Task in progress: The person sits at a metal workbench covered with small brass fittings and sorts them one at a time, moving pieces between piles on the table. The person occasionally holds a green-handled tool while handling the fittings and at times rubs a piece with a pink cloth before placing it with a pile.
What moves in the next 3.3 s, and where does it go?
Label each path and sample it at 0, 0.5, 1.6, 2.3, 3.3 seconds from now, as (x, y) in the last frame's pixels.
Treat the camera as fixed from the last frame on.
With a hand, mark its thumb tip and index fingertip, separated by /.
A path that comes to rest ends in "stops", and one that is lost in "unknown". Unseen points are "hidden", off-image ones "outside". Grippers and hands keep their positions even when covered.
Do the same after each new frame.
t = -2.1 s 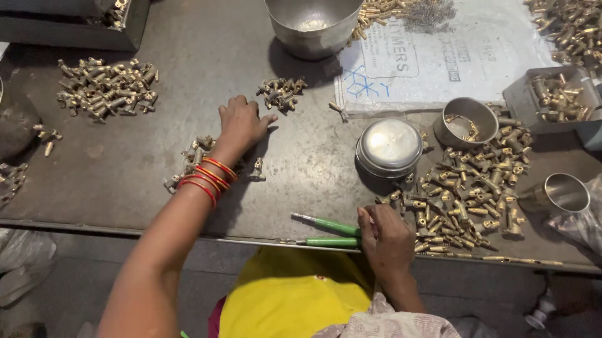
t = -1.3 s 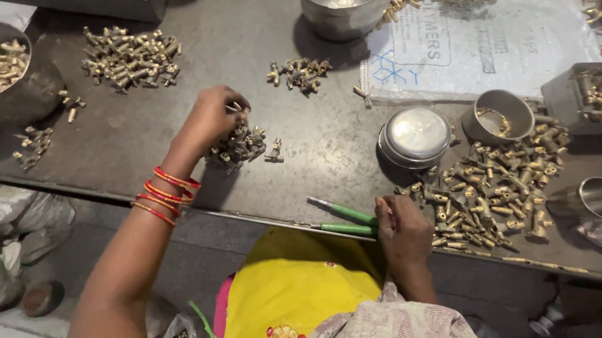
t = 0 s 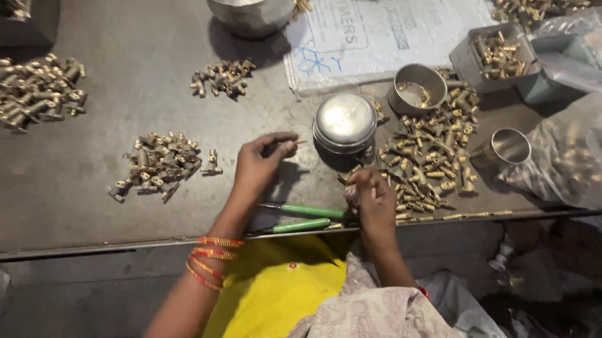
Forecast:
small brass pin: (299, 143) (333, 188) (224, 105) hidden hidden
left hand: (290, 146)/(294, 137) (328, 199)/(328, 193) (227, 105)/(224, 100) (247, 104)/(247, 87) (117, 112)/(112, 109)
right hand: (355, 177)/(347, 185) (342, 185)/(340, 173) (365, 190)/(367, 198) (360, 192)/(363, 198) (351, 194)/(356, 200)

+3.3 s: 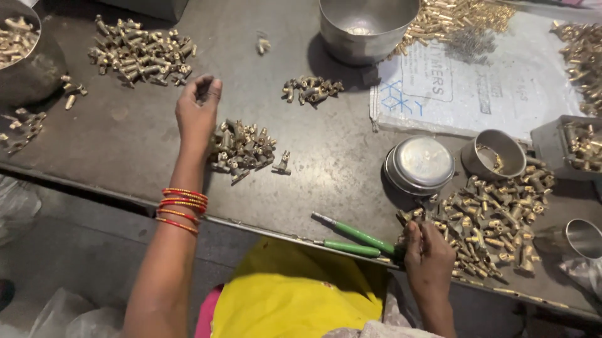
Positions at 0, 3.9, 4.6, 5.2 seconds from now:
handful of brass pins: hidden outside (364, 125) (351, 128)
left hand: (219, 82)/(213, 78) outside (359, 133)/(359, 118) (334, 122)/(337, 112)

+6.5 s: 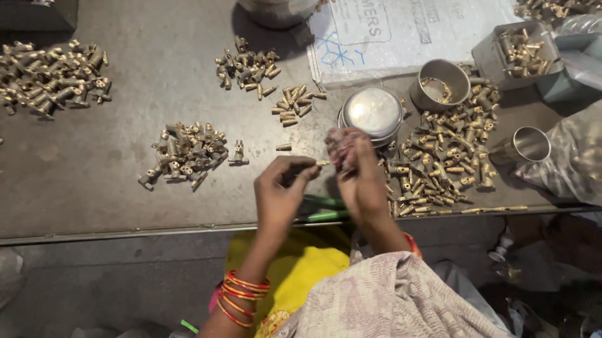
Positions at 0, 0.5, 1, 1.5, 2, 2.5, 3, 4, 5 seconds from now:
pink cloth: (342, 148) (330, 178) (349, 184) hidden hidden hidden hidden (330, 178) (341, 197)
small brass pin: (323, 163) (329, 193) (304, 178) hidden hidden hidden hidden hidden hidden
small brass pin: (283, 147) (283, 147) (283, 147) (283, 147) (283, 147) (283, 147) (283, 147) (329, 190) hidden
left hand: (313, 171)/(310, 164) (318, 207)/(316, 199) (297, 194)/(295, 183) (263, 67)/(262, 61) (262, 59)/(266, 44) (230, 71)/(232, 60) (228, 124)/(225, 118) (323, 202)/(321, 192) (250, 82)/(249, 71)
right hand: (363, 142)/(345, 139) (336, 162)/(334, 181) (352, 164)/(349, 184) (331, 187)/(336, 197) (332, 189)/(335, 196) (333, 189)/(336, 198) (330, 191)/(335, 202) (336, 164)/(333, 182) (346, 179)/(348, 192)

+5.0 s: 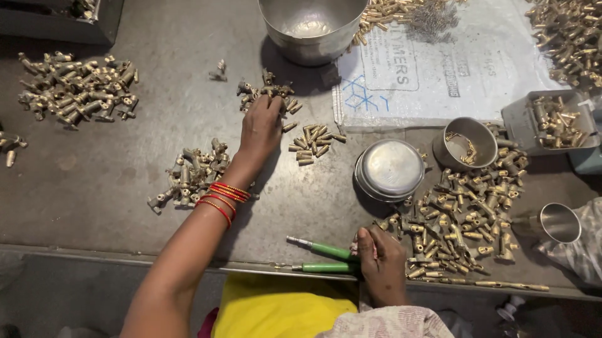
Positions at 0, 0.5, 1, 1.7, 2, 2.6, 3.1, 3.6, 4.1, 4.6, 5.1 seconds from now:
pink cloth: (356, 248) (356, 249) (351, 247) (359, 235) (363, 222) (416, 235) hidden hidden hidden hidden hidden
small brass pin: hidden hidden hidden (295, 144) (360, 231) (285, 181) hidden hidden hidden hidden hidden
brass valve fitting: hidden (286, 98) (216, 149) (209, 135) (209, 135) (209, 135) hidden hidden hidden hidden hidden
left hand: (277, 116)/(278, 106) (279, 111)/(283, 96) (222, 144)/(220, 129) (291, 143)/(289, 138) (352, 237)/(351, 223) (285, 184)/(281, 176) (255, 90)/(262, 85) (257, 85)/(257, 80) (223, 89)/(216, 86) (202, 129)/(198, 125) (193, 124)/(189, 120)
right hand: (362, 231)/(363, 243) (362, 231)/(360, 244) (357, 231)/(357, 243) (366, 224)/(363, 232) (386, 217)/(370, 215) (427, 221)/(411, 238) (361, 239)/(361, 250) (361, 238)/(363, 248) (360, 236)/(361, 244) (357, 239)/(358, 248) (356, 239)/(359, 249)

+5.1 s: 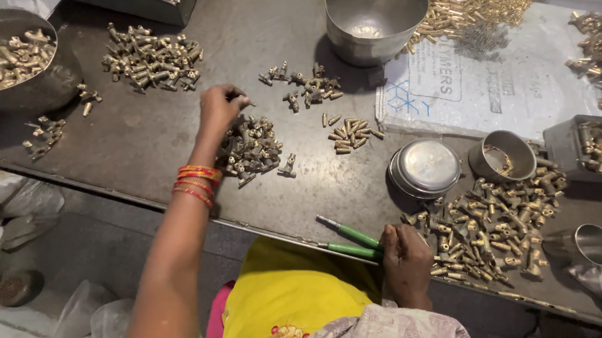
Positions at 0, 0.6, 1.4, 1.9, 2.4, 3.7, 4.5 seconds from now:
pink cloth: hidden hidden (417, 210) (392, 225) hidden hidden hidden
small brass pin: (325, 119) (325, 119) (361, 165) (389, 235) (291, 86) hidden hidden
brass valve fitting: (293, 100) (293, 100) (293, 100) (293, 100) (293, 100) (305, 126) hidden
left hand: (248, 101)/(244, 96) (302, 107)/(303, 103) (355, 167)/(355, 163) (382, 244)/(386, 229) (284, 86)/(284, 80) (311, 135)/(302, 113) (334, 131)/(338, 129)
right hand: (388, 227)/(389, 238) (383, 226)/(385, 236) (439, 199)/(421, 199) (407, 210)/(393, 225) (412, 225)/(402, 238) (389, 226)/(391, 238) (388, 229)/(392, 238)

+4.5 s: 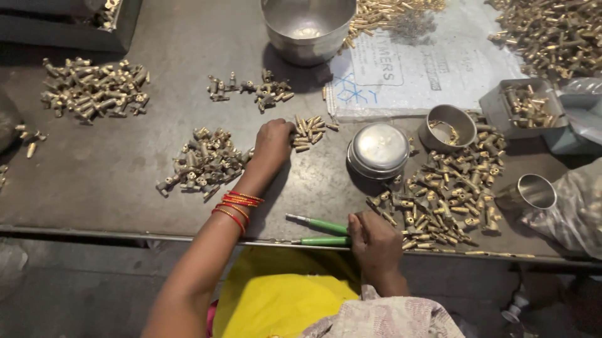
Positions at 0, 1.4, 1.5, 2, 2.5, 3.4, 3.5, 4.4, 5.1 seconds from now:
pink cloth: hidden (362, 215) (367, 217) hidden hidden hidden hidden hidden (355, 202)
small brass pin: (295, 134) (359, 224) (362, 231) (251, 108) (264, 102) hidden hidden hidden hidden
left hand: (291, 135)/(294, 132) (355, 233)/(350, 226) (354, 233)/(348, 226) (248, 107)/(247, 101) (268, 102)/(264, 98) (255, 114)/(261, 106) (226, 135)/(233, 127) (291, 123)/(290, 118) (348, 226)/(351, 212)
right hand: (351, 216)/(357, 223) (393, 195)/(374, 206) (382, 195)/(369, 213) (362, 212)/(365, 220) (361, 210)/(366, 220) (357, 210)/(365, 222) (356, 212)/(365, 226) (357, 209)/(365, 221) (362, 189)/(354, 206)

